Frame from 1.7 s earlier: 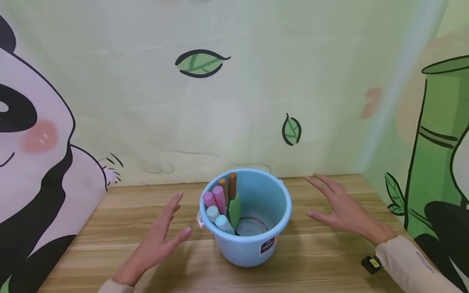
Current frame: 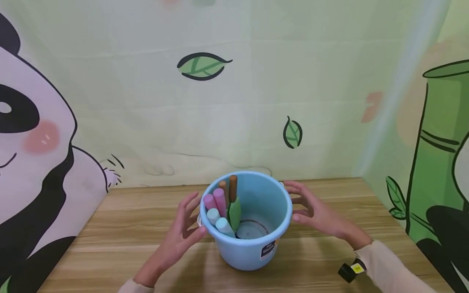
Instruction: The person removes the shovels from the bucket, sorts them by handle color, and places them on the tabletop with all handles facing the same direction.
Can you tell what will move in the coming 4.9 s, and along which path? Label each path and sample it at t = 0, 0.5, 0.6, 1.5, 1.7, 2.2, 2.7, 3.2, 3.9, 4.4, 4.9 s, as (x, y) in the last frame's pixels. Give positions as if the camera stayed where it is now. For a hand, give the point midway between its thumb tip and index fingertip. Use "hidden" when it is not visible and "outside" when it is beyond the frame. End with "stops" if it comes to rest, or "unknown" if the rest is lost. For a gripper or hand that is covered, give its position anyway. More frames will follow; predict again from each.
light blue plastic bucket: (246, 222) (246, 222) (247, 222) (247, 222) (247, 223) (240, 221) (221, 220) (200, 221) (170, 222) (156, 222) (147, 221)
left hand: (203, 203) (207, 203) (208, 203) (208, 204) (208, 204) (202, 204) (184, 205) (163, 205) (134, 210) (119, 211) (111, 212)
right hand: (279, 195) (275, 198) (275, 198) (276, 197) (276, 197) (269, 196) (251, 194) (231, 192) (204, 191) (191, 190) (183, 189)

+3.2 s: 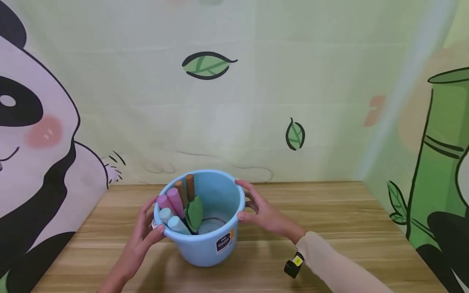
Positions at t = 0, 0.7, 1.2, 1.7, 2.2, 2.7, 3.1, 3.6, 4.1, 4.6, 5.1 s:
light blue plastic bucket: (201, 220) (171, 221) (157, 220) (147, 219) (143, 219) stops
left hand: (164, 204) (135, 208) (120, 208) (112, 208) stops
right hand: (233, 192) (206, 191) (193, 189) (185, 188) (181, 188) (181, 188) (181, 189) (184, 180) (183, 168) (174, 151) (155, 148)

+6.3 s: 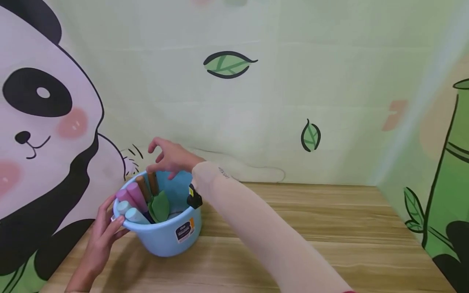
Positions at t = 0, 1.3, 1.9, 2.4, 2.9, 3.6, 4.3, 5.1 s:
green shovel with wooden handle: (158, 195) (159, 196) (159, 195) (163, 188) (164, 179) (165, 169) (180, 148) (238, 139)
right hand: (151, 161) (153, 174) (154, 174) (159, 164) (162, 155) (162, 142) (181, 119) (236, 111)

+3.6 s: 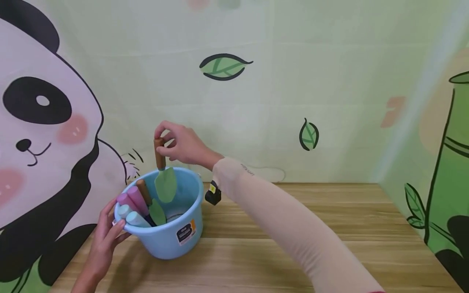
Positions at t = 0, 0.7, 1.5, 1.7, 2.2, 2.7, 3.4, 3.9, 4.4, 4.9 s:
green shovel with wooden handle: (163, 172) (178, 150) (236, 140) (250, 140) (278, 143) (306, 153) (337, 168) (347, 180) (350, 198) (356, 212)
right hand: (160, 145) (178, 122) (233, 112) (247, 114) (275, 117) (301, 127) (328, 140) (334, 151) (332, 169) (336, 180)

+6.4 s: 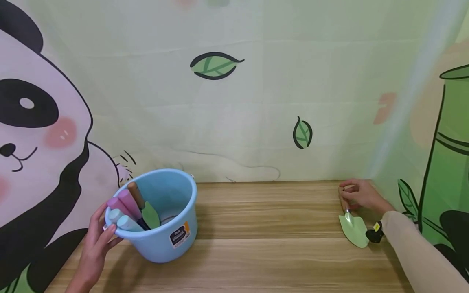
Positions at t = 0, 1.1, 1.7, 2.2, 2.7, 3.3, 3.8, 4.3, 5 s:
right hand: (327, 186) (323, 189) (323, 189) (323, 189) (323, 189) (325, 182) (317, 171) (309, 162) (296, 154)

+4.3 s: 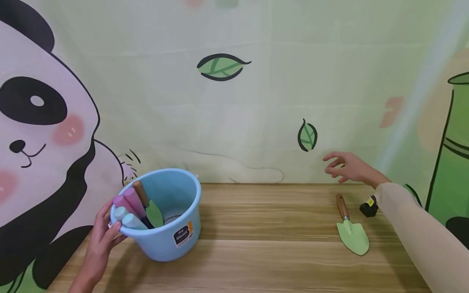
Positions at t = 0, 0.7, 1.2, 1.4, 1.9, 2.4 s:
right hand: (313, 164) (300, 157) (291, 150) (286, 148) (272, 143) (255, 142)

